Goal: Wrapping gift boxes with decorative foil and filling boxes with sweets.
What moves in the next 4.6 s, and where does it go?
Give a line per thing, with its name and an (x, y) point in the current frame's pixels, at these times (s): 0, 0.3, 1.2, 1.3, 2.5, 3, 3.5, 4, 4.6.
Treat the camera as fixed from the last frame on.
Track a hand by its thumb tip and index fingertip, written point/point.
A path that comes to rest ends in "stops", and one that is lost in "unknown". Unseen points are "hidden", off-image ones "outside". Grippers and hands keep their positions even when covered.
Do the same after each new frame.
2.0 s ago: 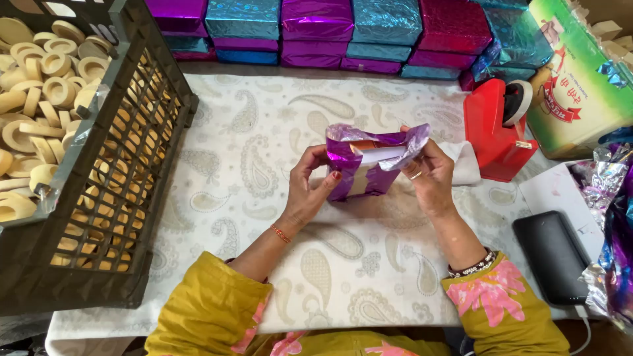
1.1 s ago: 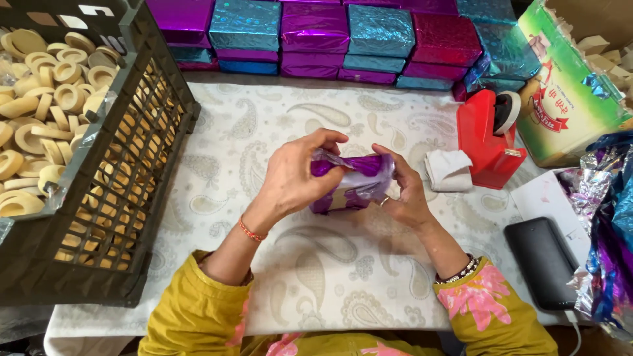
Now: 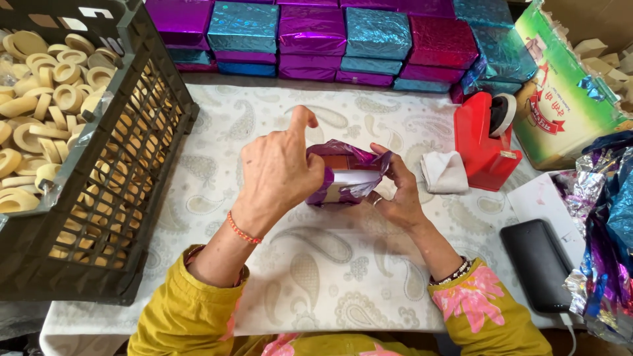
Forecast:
left hand: (309, 157)/(307, 123) (318, 148)/(316, 100) (346, 189)/(316, 136) (360, 200)/(330, 156) (319, 179)/(316, 148) (331, 166)/(315, 146) (312, 186)/(318, 171) (324, 191)/(331, 170) (353, 171)/(345, 163)
right hand: (358, 195)/(372, 147) (358, 194)/(371, 147) (361, 191)/(376, 146) (354, 195)/(372, 147) (348, 197)/(367, 147) (412, 173)/(397, 156) (401, 179)/(377, 169) (372, 188)/(365, 170) (373, 190)/(367, 164)

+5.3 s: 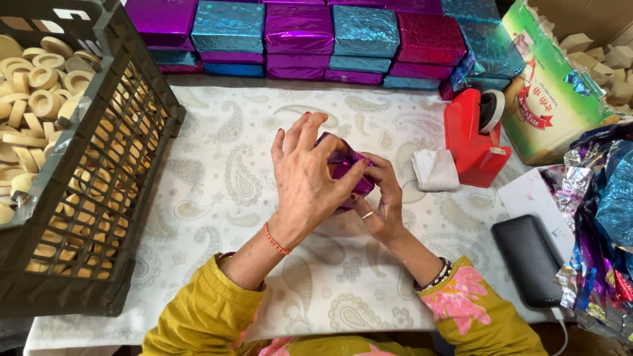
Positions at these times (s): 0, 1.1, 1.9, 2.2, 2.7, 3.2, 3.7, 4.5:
small box in purple foil: (343, 176) (332, 181) (334, 183) (333, 182) (329, 175) (332, 180) (321, 173) (320, 174)
left hand: (361, 166)/(343, 158) (306, 172)/(300, 153) (324, 175)/(318, 156) (324, 173)/(322, 164) (310, 183)/(305, 151) (323, 188)/(310, 156) (310, 174)/(298, 159) (313, 179)/(279, 164)
right hand: (351, 195)/(359, 167) (364, 195)/(365, 164) (371, 195)/(358, 169) (359, 197)/(354, 172) (360, 166)/(350, 152) (375, 155)/(364, 118) (377, 136)/(352, 122) (367, 153)/(345, 143)

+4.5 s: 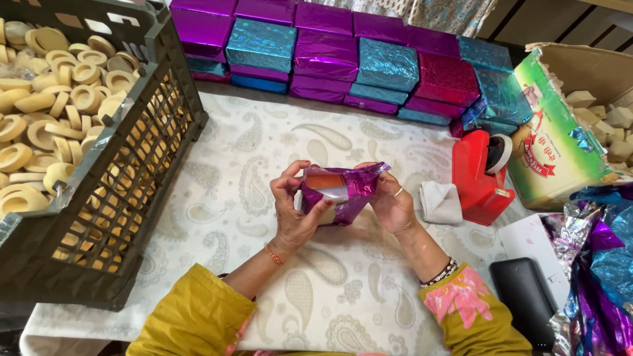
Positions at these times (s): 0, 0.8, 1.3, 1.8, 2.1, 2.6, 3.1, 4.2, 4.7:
left hand: (330, 200)/(299, 181) (315, 202)/(329, 188) (325, 196)/(325, 185) (321, 193)/(320, 183) (329, 204)/(326, 185) (325, 199)/(323, 190) (332, 203)/(324, 174) (344, 166)/(339, 160) (346, 162)/(340, 160)
right hand: (383, 180)/(362, 168) (366, 190)/(358, 176) (360, 195)/(360, 183) (360, 190)/(361, 183) (363, 200)/(356, 180) (358, 194)/(357, 186) (358, 194)/(356, 180) (356, 195)/(360, 191) (357, 199)/(362, 193)

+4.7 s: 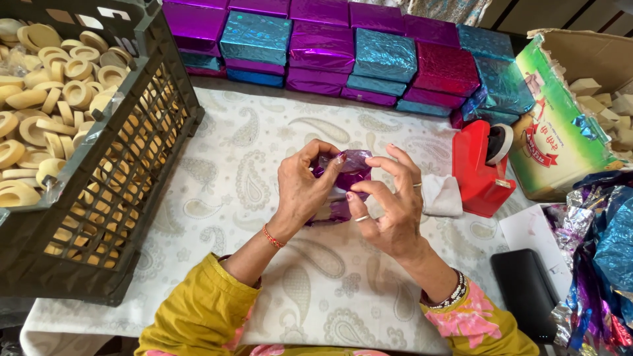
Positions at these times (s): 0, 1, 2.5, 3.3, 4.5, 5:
left hand: (341, 157)/(336, 155) (346, 167)/(344, 160) (317, 186)/(315, 167) (326, 185)/(330, 166) (339, 201)/(316, 152) (343, 209)/(320, 157)
right hand: (353, 195)/(358, 189) (352, 184)/(350, 171) (350, 179)/(352, 172) (351, 192)/(352, 177) (379, 180)/(389, 143) (357, 186)/(354, 156)

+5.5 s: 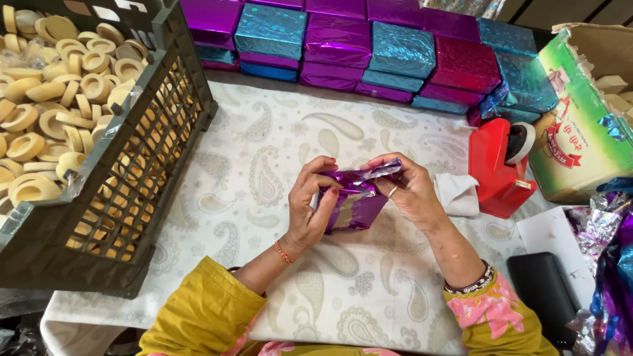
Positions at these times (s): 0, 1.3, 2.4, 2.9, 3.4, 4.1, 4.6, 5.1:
left hand: (335, 190)/(337, 185) (345, 193)/(342, 188) (353, 207)/(343, 187) (350, 201)/(342, 187) (350, 198)/(340, 182) (353, 203)/(344, 190) (351, 202)/(344, 188) (355, 208)/(346, 192)
right hand: (374, 180)/(371, 167) (372, 192)/(372, 180) (366, 201)/(369, 189) (376, 192)/(376, 177) (402, 183)/(384, 178) (381, 186)/(390, 186) (387, 200)/(371, 191) (376, 195)/(373, 184)

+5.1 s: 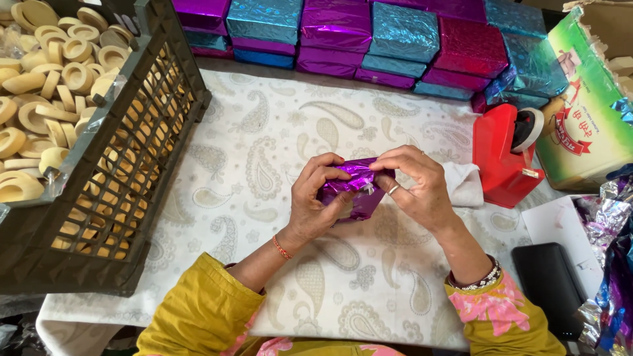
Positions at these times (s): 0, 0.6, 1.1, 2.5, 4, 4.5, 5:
left hand: (356, 191)/(346, 176) (353, 190)/(346, 174) (349, 191)/(325, 162) (346, 180)/(338, 177) (344, 186)/(341, 180) stops
right hand: (378, 178)/(375, 166) (384, 186)/(378, 177) (374, 183)/(371, 170) (368, 181)/(372, 169) (378, 197)/(367, 173) (370, 187)/(365, 174) (370, 185)/(367, 181)

